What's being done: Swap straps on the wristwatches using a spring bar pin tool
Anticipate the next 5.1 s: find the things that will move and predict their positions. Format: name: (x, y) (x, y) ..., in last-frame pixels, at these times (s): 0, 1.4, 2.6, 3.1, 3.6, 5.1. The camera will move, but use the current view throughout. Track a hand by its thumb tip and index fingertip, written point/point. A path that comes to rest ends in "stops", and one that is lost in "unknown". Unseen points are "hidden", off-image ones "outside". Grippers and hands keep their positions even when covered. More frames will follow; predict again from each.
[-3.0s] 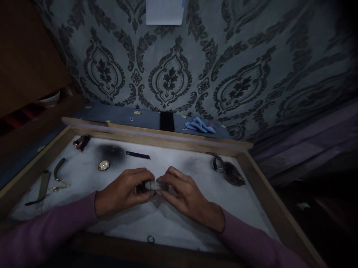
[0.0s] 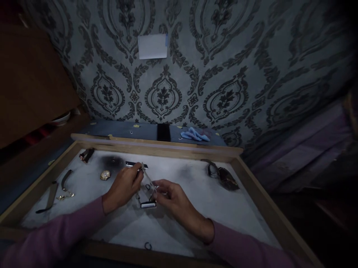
smartwatch with grey strap: (147, 201) (159, 195) (160, 190) stops
thin metal spring bar tool: (153, 191) (163, 171) (172, 169) (175, 175) (174, 173) (168, 185)
left hand: (141, 171)/(142, 176) (164, 226)/(170, 191) (162, 213)/(167, 181) (164, 213)/(165, 183) (165, 211)/(166, 182) (165, 209)/(165, 180)
right hand: (148, 195)/(148, 186) (161, 162)/(156, 168) (170, 162)/(168, 164) (172, 170)/(170, 164) (172, 170)/(174, 170) (165, 185)/(168, 190)

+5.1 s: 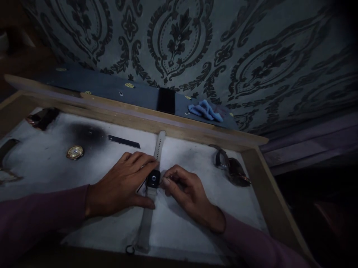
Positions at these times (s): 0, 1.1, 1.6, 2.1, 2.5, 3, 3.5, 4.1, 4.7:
smartwatch with grey strap: (153, 179) (150, 179) (151, 182) (142, 183) (136, 184) (137, 184) (137, 186) (139, 195) (140, 195)
thin metal spring bar tool: (167, 179) (165, 185) (165, 182) (166, 183) (171, 188) (173, 194) (170, 197) (170, 199) (166, 203)
left hand: (157, 207)/(161, 168) (145, 199)/(158, 168) (145, 195)/(162, 181) (144, 194)/(154, 198) (142, 194)/(159, 193) (142, 195)/(160, 194) (144, 201)/(155, 198) (146, 206)/(154, 201) (146, 207)/(150, 207)
right hand: (163, 178)/(165, 185) (162, 181)/(166, 187) (163, 184)/(165, 189) (164, 182)/(166, 188) (167, 184)/(170, 188) (171, 193)/(171, 200) (172, 196)/(173, 205) (174, 198)/(174, 209) (170, 203)/(170, 212)

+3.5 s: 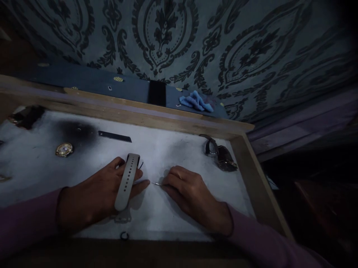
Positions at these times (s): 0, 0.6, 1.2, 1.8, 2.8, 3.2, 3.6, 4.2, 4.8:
smartwatch with grey strap: (129, 177) (131, 186) (133, 186) (133, 186) (133, 186) (132, 184) (128, 180) (128, 177) (130, 175)
thin metal spring bar tool: (161, 185) (161, 187) (157, 190) (157, 189) (156, 189) (157, 188) (155, 186) (156, 185) (153, 184)
left hand: (136, 190)/(147, 187) (139, 195)/(146, 190) (139, 196)/(143, 196) (140, 197)/(142, 196) (140, 197)/(140, 198) (140, 193)/(143, 195) (139, 189)/(140, 191) (138, 191)/(140, 193) (138, 180)/(146, 184)
right hand: (162, 184)/(164, 192) (164, 186)/(165, 195) (161, 190)/(161, 199) (160, 191)/(162, 201) (162, 189)/(162, 204) (164, 187)/(162, 204) (160, 186)/(160, 198) (161, 185)/(158, 196) (158, 184)/(159, 194)

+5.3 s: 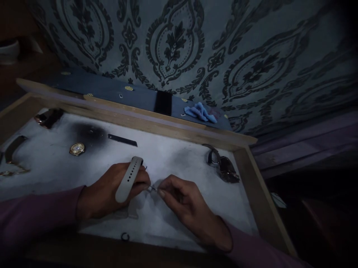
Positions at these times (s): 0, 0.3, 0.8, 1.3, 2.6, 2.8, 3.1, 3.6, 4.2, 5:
thin metal spring bar tool: (158, 191) (166, 183) (167, 177) (165, 177) (165, 177) (170, 172) (164, 179) (164, 178) (168, 178) (170, 176)
left hand: (150, 183)/(147, 192) (151, 183)/(149, 191) (156, 183)/(156, 188) (152, 185)/(155, 183) (149, 185)/(152, 184) (148, 185)/(152, 184) (148, 185)/(152, 184) (148, 186)/(152, 184) (162, 191)/(160, 188) (160, 189)/(157, 197)
right hand: (160, 189)/(160, 197) (161, 186)/(161, 184) (166, 173)/(163, 179) (167, 173)/(164, 180) (164, 174)/(164, 182) (167, 169)/(169, 178) (165, 178)/(165, 187) (166, 177)/(165, 186) (168, 168)/(171, 178) (165, 170)/(170, 181)

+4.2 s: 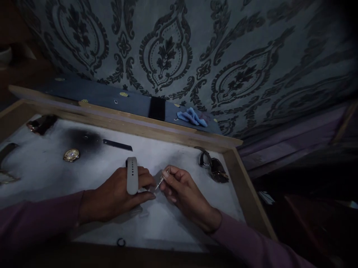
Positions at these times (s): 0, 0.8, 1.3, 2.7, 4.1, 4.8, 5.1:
smartwatch with grey strap: (133, 179) (134, 181) (132, 166) (150, 180) stops
thin metal spring bar tool: (162, 180) (163, 178) (165, 174) (164, 163) (165, 173) (163, 176) (162, 175)
left hand: (157, 193)/(155, 191) (154, 191)/(152, 199) (136, 178)/(134, 177) (151, 200)/(157, 177) (149, 199)/(156, 175) (150, 200)/(153, 175) (149, 199)/(155, 172)
right hand: (161, 170)/(165, 180) (159, 172)/(164, 183) (163, 166)/(168, 176) (162, 156)/(159, 160) (162, 168)/(161, 176) stops

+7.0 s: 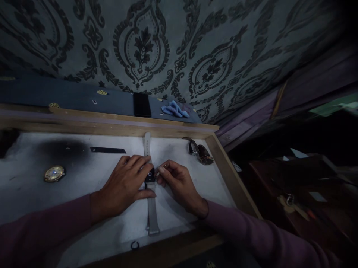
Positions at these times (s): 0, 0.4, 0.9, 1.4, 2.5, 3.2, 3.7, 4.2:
thin metal spring bar tool: (162, 171) (160, 173) (156, 181) (156, 180) (157, 173) (153, 183) (169, 163) (159, 167)
left hand: (154, 194)/(152, 169) (154, 194)/(152, 169) (155, 193)/(153, 169) (155, 194)/(152, 168) (156, 194)/(152, 170) (157, 193)/(153, 169) (153, 192)/(153, 174) (143, 194)/(158, 183)
right hand: (158, 167)/(159, 174) (158, 168)/(159, 175) (156, 181)/(153, 185) (155, 180)/(153, 184) (155, 169)/(156, 176) (153, 185)/(148, 186) (166, 158)/(165, 166) (155, 170)/(153, 172)

